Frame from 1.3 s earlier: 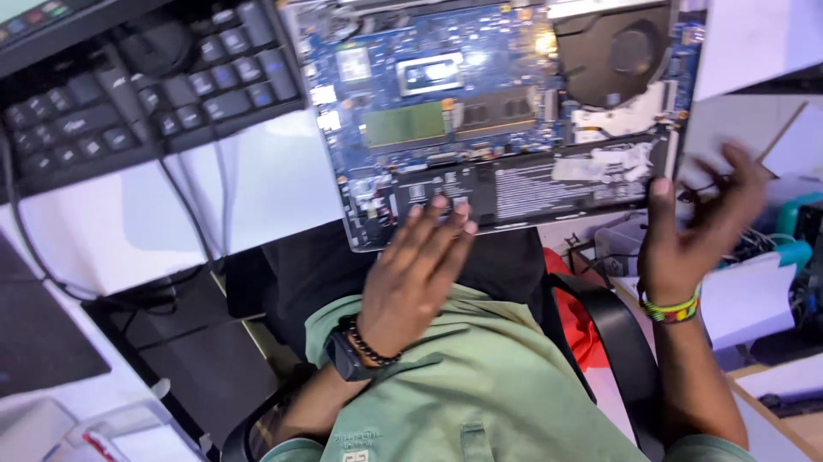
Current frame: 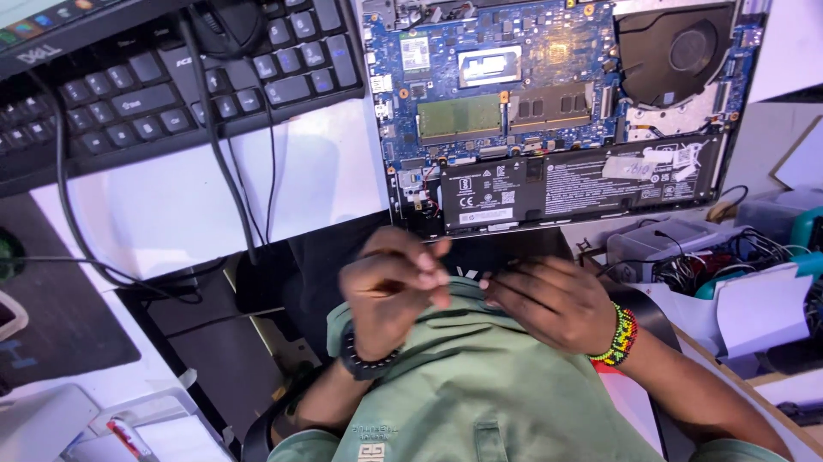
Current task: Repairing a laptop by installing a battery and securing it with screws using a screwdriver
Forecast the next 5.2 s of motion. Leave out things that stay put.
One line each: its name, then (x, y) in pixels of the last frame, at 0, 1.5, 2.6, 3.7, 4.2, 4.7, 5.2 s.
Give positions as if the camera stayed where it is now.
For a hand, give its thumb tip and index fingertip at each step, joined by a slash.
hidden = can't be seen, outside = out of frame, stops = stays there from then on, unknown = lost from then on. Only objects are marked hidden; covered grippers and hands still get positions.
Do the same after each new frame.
black precision screwdriver: hidden outside outside outside outside (640, 278) (645, 290)
left hand: (446, 292)/(435, 282) (377, 223)/(364, 255) (389, 193)/(386, 176) (393, 185)/(397, 177) (388, 186)/(392, 178) (559, 284)/(565, 272) (575, 303)/(578, 296)
right hand: (499, 303)/(488, 292) (572, 273)/(561, 257) outside outside outside (564, 278)/(599, 271) (563, 300)/(598, 283)

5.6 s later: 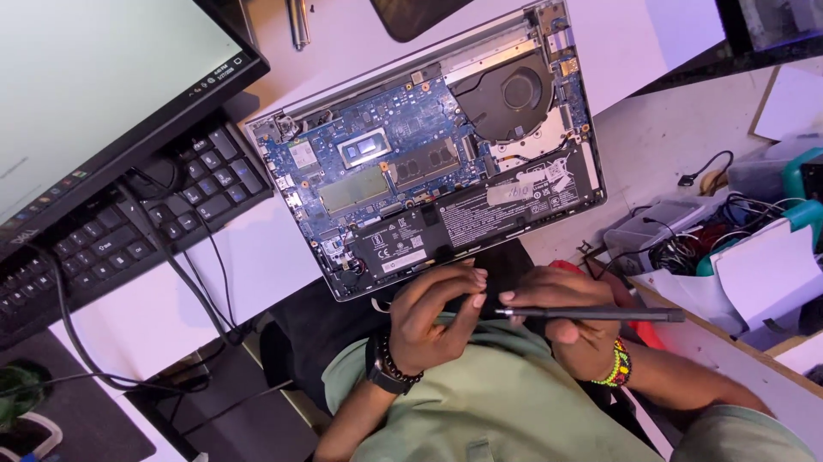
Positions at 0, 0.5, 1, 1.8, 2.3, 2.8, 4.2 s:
black precision screwdriver: (592, 313) (582, 293) (579, 293) (586, 172) (551, 167) (534, 178) (524, 180)
tiny screw: (498, 311) (488, 282) (491, 277) (502, 180) (481, 176) hidden hidden
left hand: (478, 294)/(481, 284) (470, 275)/(485, 269) (484, 276)/(488, 274) (452, 249)/(451, 227) (459, 252)/(462, 226) (459, 245)/(460, 218) (513, 177)/(546, 182)
right hand: (563, 335)/(505, 300) (532, 294)/(553, 285) (529, 286)/(542, 285) (537, 176)/(560, 168) (512, 169)/(526, 163) (512, 174)/(501, 176) (522, 183)/(519, 164)

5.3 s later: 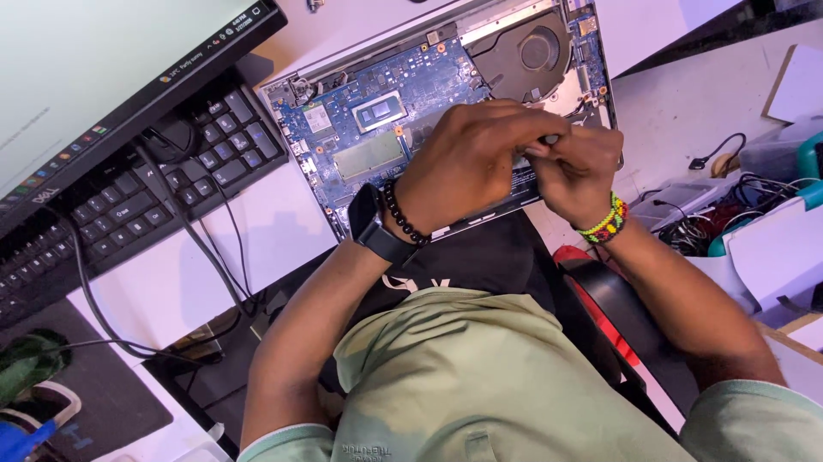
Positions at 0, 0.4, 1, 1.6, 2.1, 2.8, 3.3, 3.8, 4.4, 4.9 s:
black precision screwdriver: (545, 141) (557, 114) (558, 98) (561, 87) (561, 91) (563, 91) (565, 90) (563, 91) (517, 188) (500, 198)
tiny screw: hidden hidden hidden hidden hidden hidden hidden hidden (425, 196) (410, 209)
left hand: (494, 145)/(564, 134) (525, 114)/(593, 87) outside (322, 71)/outside outside outside outside outside (419, 177)/(425, 139) (399, 201)/(406, 177)
right hand: (533, 140)/(557, 171) (529, 135)/(538, 130) (526, 118)/(551, 112) (525, 115)/(543, 101) (527, 116)/(543, 106) (528, 118)/(544, 105) (527, 118)/(543, 105) (526, 119)/(544, 106) (491, 194)/(518, 179) (469, 200)/(490, 187)

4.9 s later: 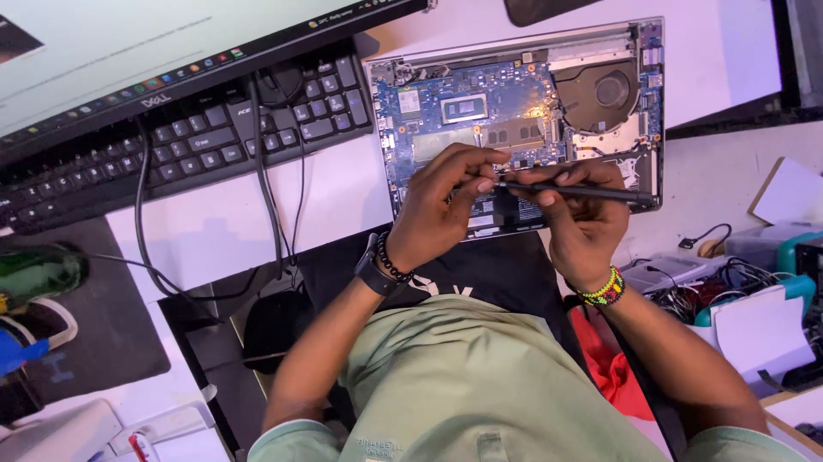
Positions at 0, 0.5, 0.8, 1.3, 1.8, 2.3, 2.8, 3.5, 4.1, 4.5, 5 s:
black precision screwdriver: (576, 191) (577, 197) (579, 195) (578, 189) (581, 169) (555, 153) (536, 165) (526, 172) (546, 167) (531, 167) (533, 174)
left hand: (486, 176)/(503, 153) (483, 184)/(497, 161) (490, 184)/(502, 163) (489, 178)/(500, 164) (511, 178)/(507, 130) (456, 192)/(459, 172) (449, 186)/(458, 172) (489, 184)/(493, 161) (529, 162)/(561, 150) (512, 154)/(543, 141) (507, 155)/(538, 154)
right hand: (547, 189)/(567, 181) (549, 196)/(568, 188) (548, 194)/(568, 186) (552, 189)/(567, 183) (560, 172)/(570, 162) (519, 157)/(536, 141) (513, 162)/(515, 153) (514, 173)/(515, 169) (521, 167)/(563, 192) (503, 177)/(521, 175) (511, 167)/(535, 182)

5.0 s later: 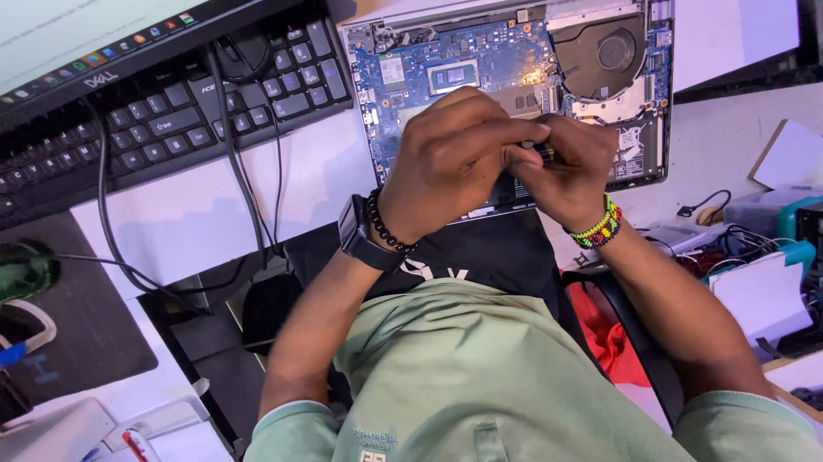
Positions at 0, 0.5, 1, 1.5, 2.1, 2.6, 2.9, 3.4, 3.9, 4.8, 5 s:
black precision screwdriver: (534, 149) (539, 155) (593, 95) (603, 90) (660, 206) (585, 248) (581, 248) (565, 227) (511, 147) (466, 154) (457, 158)
tiny screw: hidden hidden hidden hidden hidden (509, 231) (506, 238) (491, 235) hidden hidden hidden
left hand: (505, 129)/(541, 127) (499, 135)/(548, 128) (535, 13)/outside outside (563, 158)/(546, 163) (500, 232)/(505, 229) (498, 237)/(504, 233) (486, 238)/(488, 229) (379, 214)/(366, 190) (368, 212)/(361, 192) (410, 198)/(395, 172)
right hand: (509, 141)/(536, 157) (519, 148)/(523, 148) (591, 103)/(587, 111) (601, 99)/(598, 97) (643, 200)/(670, 203) (556, 255)/(588, 253) (553, 258)/(581, 252) (536, 240)/(561, 222) (476, 166)/(518, 131) (447, 157)/(461, 144) (437, 158)/(438, 150)

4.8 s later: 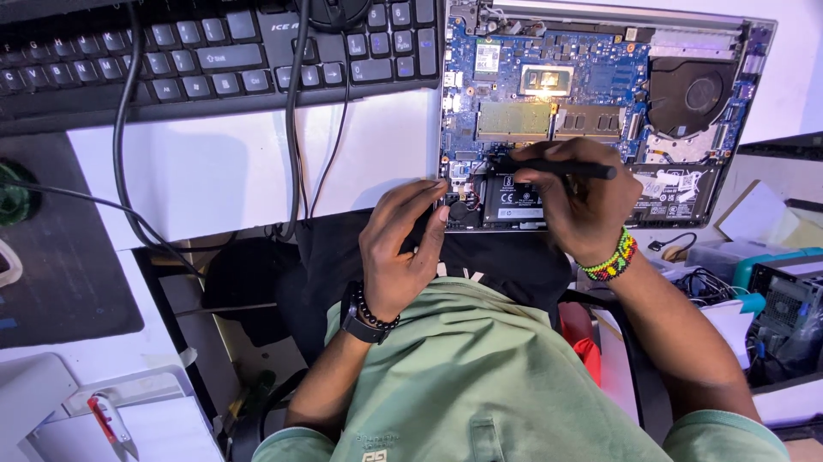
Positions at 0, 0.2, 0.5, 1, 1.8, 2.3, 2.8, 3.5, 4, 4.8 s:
black precision screwdriver: (556, 167) (544, 169) (563, 178) (561, 178) (556, 177) (592, 158) (628, 217) (733, 301) (746, 331) (776, 322)
left hand: (442, 207)/(445, 185) (505, 205)/(509, 177) (534, 171)/(580, 157) (572, 177)/(607, 165) (521, 163)/(576, 158) (616, 188)/(680, 128) outside (785, 73)/(753, 78) (690, 281)/(707, 278) (733, 290)/(725, 284)
right hand: (532, 165)/(555, 155) (520, 164)/(526, 156) (536, 170)/(546, 162) (553, 196)/(569, 170) (539, 178)/(542, 190) (557, 166)/(568, 165) (621, 227)/(626, 220) (698, 303)/(720, 289) (725, 332)/(748, 333) (761, 327)/(772, 313)

